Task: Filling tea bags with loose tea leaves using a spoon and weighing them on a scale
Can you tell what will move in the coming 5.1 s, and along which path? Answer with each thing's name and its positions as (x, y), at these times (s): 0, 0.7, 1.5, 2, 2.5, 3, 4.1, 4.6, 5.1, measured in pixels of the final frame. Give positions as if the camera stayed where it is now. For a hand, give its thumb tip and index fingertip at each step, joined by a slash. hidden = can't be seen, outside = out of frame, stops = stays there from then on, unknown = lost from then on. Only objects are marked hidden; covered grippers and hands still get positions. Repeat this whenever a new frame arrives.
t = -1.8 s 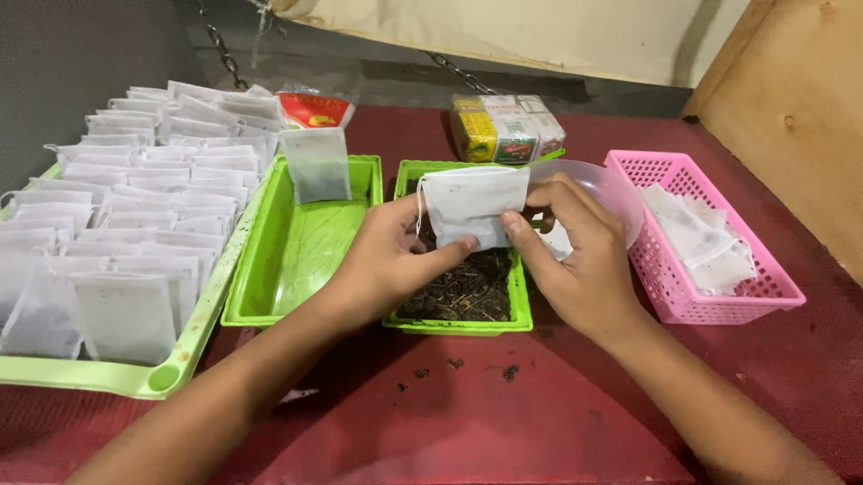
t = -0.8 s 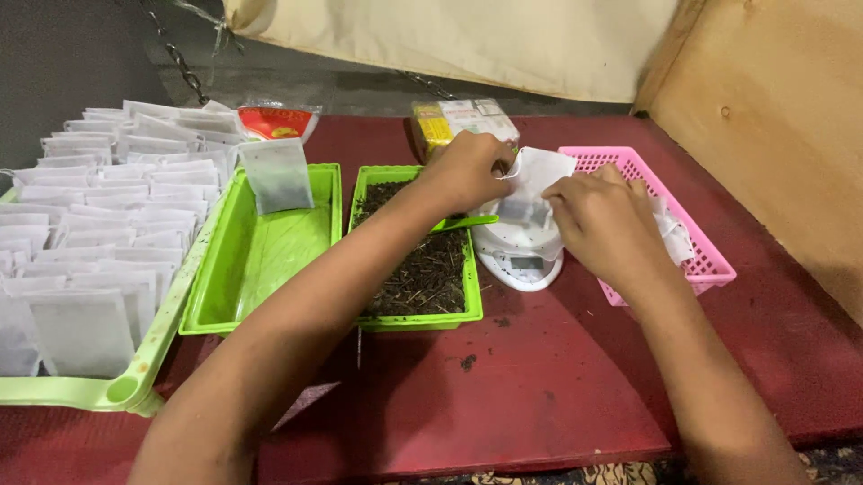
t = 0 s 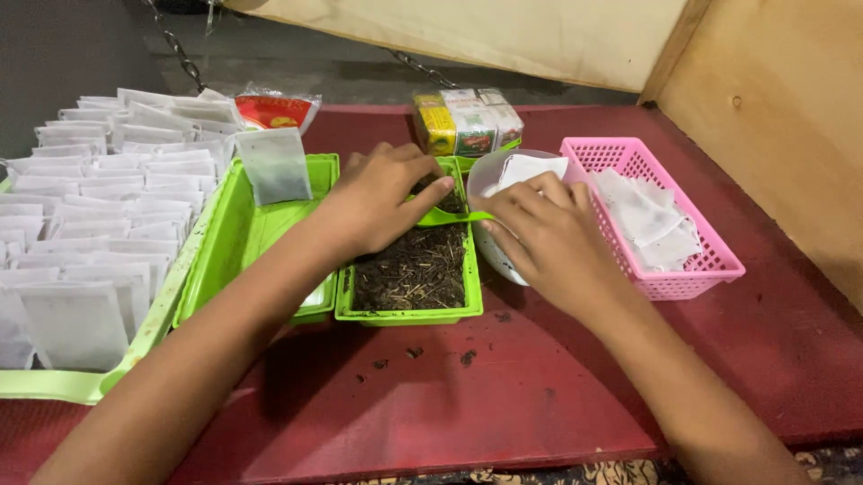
green plastic spoon: (452, 217) (439, 218) (392, 237) (402, 228) (406, 205) (410, 202) (448, 223) (464, 222) (510, 202)
left hand: (448, 182)/(439, 184) (397, 177)/(388, 172) (325, 110)/(362, 144) (320, 118)/(361, 150) (318, 117)/(367, 150) (318, 119)/(367, 149) (333, 129)/(373, 156) stops
right hand: (482, 223)/(472, 210) (477, 227)/(470, 226) (438, 243)/(439, 231) (448, 235)/(451, 222) (453, 215)/(459, 206) (451, 212)/(456, 198) (494, 216)/(488, 200) (508, 205)/(499, 193) (553, 174)/(545, 168)

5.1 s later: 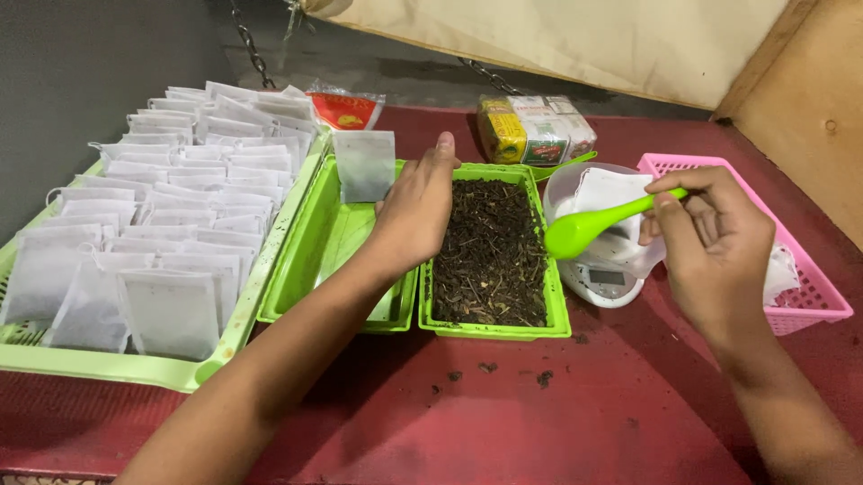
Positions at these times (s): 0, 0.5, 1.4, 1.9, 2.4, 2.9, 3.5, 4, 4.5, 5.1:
green plastic spoon: (603, 220) (586, 217) (565, 208) (574, 216) (585, 213) (589, 223) (562, 210) (538, 237) (521, 236) (511, 237)
left hand: (441, 138)/(460, 163) (443, 140)/(462, 164) (447, 139)/(460, 162) (445, 140)/(460, 165) (446, 141)/(461, 164) (446, 146)/(461, 165) (446, 144)/(463, 172) (447, 162)/(454, 146) (446, 146)/(457, 156) (450, 145)/(459, 170)
right hand: (664, 196)/(656, 188) (641, 201)/(638, 199) (613, 212)/(607, 205) (627, 211)/(622, 206) (637, 204)/(635, 204) (644, 208)/(639, 208) (599, 216)/(596, 209) (611, 225)/(602, 226) (568, 238)/(560, 225) (560, 235)/(555, 227)

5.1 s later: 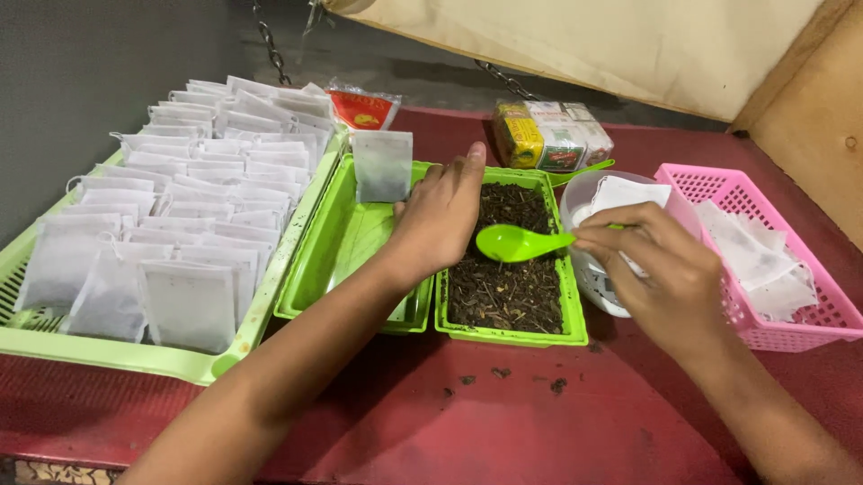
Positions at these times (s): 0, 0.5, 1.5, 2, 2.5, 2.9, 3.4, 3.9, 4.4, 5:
white drawstring tea bag: (626, 201) (626, 201) (626, 201) (638, 213) (650, 197) (587, 210) (316, 177) (379, 169) stops
green plastic spoon: (537, 242) (542, 226) (557, 222) stops
left hand: (477, 148)/(480, 173) (477, 149)/(482, 179) (504, 179)/(486, 180) (508, 175)/(490, 176) (559, 218)/(549, 194) (548, 213)/(533, 222) (300, 191)/(298, 175) (359, 181)/(363, 165) (357, 156)/(347, 122) (733, 227)/(722, 209)
right hand: (584, 243)/(579, 234) (587, 250)/(578, 231) (670, 201)/(658, 187) (671, 208)/(666, 208) (677, 208)/(669, 191) (610, 230)/(611, 211) (337, 168)/(344, 166) (392, 184)/(393, 183) (473, 156)/(469, 129) (760, 242)/(774, 244)

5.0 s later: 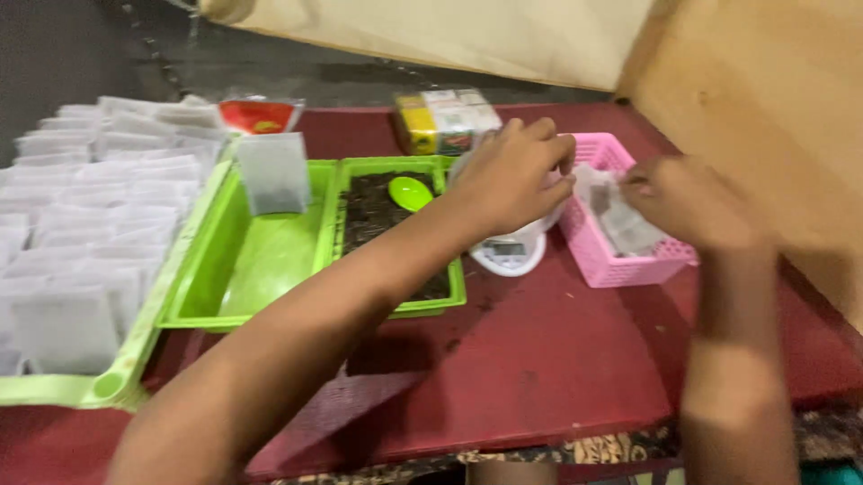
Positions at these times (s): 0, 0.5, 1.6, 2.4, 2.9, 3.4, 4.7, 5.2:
green plastic spoon: (423, 202) (423, 202) (423, 202) (423, 202) (423, 202) (423, 202) (423, 205) (407, 188)
white drawstring tea bag: (626, 221) (625, 212) (411, 212) (400, 235) (402, 235) (407, 220) (355, 210) (343, 202)
left hand: (573, 183)/(564, 168) (612, 189)/(619, 152) (368, 201)/(364, 195) (404, 258)/(385, 264) (436, 295)/(409, 179) (387, 257)/(395, 170) (365, 240)/(368, 174) (355, 232)/(349, 151)
right hand: (610, 193)/(627, 193) (650, 175)/(640, 168) (456, 215)/(467, 222) (426, 247)/(435, 242) (445, 241)/(433, 240) (444, 245)/(436, 226) (452, 230)/(450, 214) (470, 207)/(454, 192)

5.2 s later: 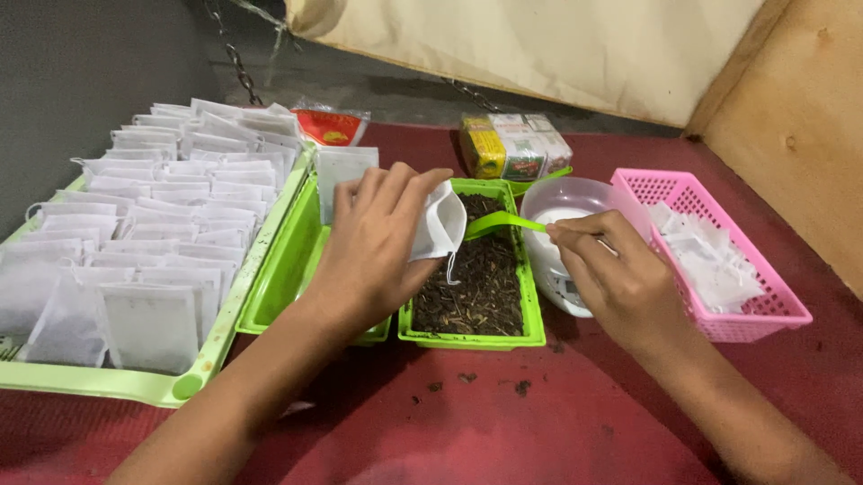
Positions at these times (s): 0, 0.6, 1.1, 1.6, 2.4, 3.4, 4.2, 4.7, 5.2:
green plastic spoon: (503, 218) (469, 204) (479, 218) (486, 235) (501, 252) (506, 234) (515, 230) (515, 229) (511, 223)
white drawstring tea bag: (434, 225) (420, 223) (418, 222) (422, 225) (421, 226) (423, 231) (425, 236) stops
left hand: (438, 255)/(448, 175) (421, 250)/(423, 186) (423, 247)/(423, 180) (426, 250)/(428, 183) (424, 251)/(426, 178) (429, 254)/(424, 192) (432, 259)/(432, 193) stops
right hand: (565, 245)/(551, 228) (505, 221)/(499, 227) (526, 218)/(512, 229) (535, 221)/(515, 223) (519, 223)/(520, 233) (550, 197)/(537, 211) (556, 197)/(545, 208) (551, 201)/(541, 209) (560, 189)/(546, 200)

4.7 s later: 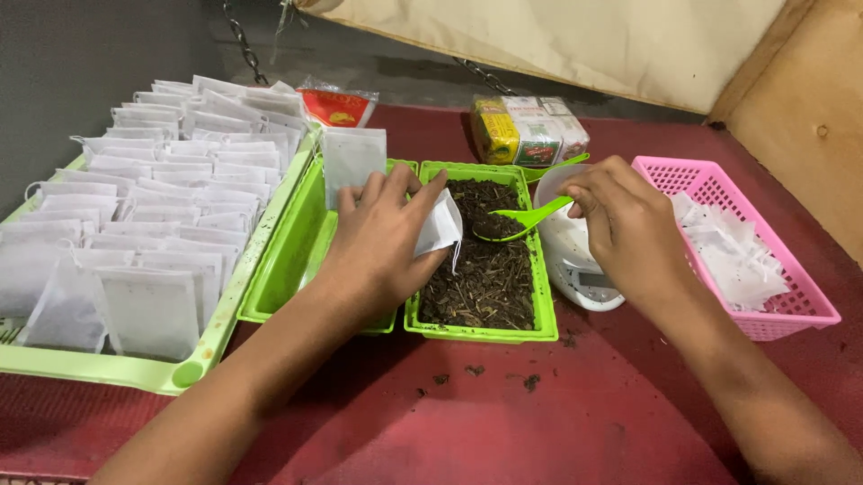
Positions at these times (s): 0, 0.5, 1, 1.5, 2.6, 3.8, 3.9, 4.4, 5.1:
green plastic spoon: (530, 218) (527, 212) (522, 223) (501, 234) (541, 159) (439, 173) (439, 173) hidden hidden
white drawstring tea bag: (436, 225) (436, 228) (448, 240) (449, 247) (436, 230) (495, 203) stops
left hand: (440, 252)/(442, 180) (442, 254)/(442, 185) (452, 269)/(466, 203) (459, 277)/(455, 221) (435, 199)/(470, 214) (491, 263)/(491, 226) (489, 260)/(488, 225) (488, 258)/(484, 215) (483, 242)/(483, 203)
right hand: (570, 189)/(558, 197) (581, 177)/(565, 188) (579, 180)/(558, 193) (537, 221)/(526, 207) (578, 196)/(597, 212) (536, 218)/(534, 224) (539, 220)/(543, 231) (518, 242)/(530, 239) (513, 242)/(513, 240)

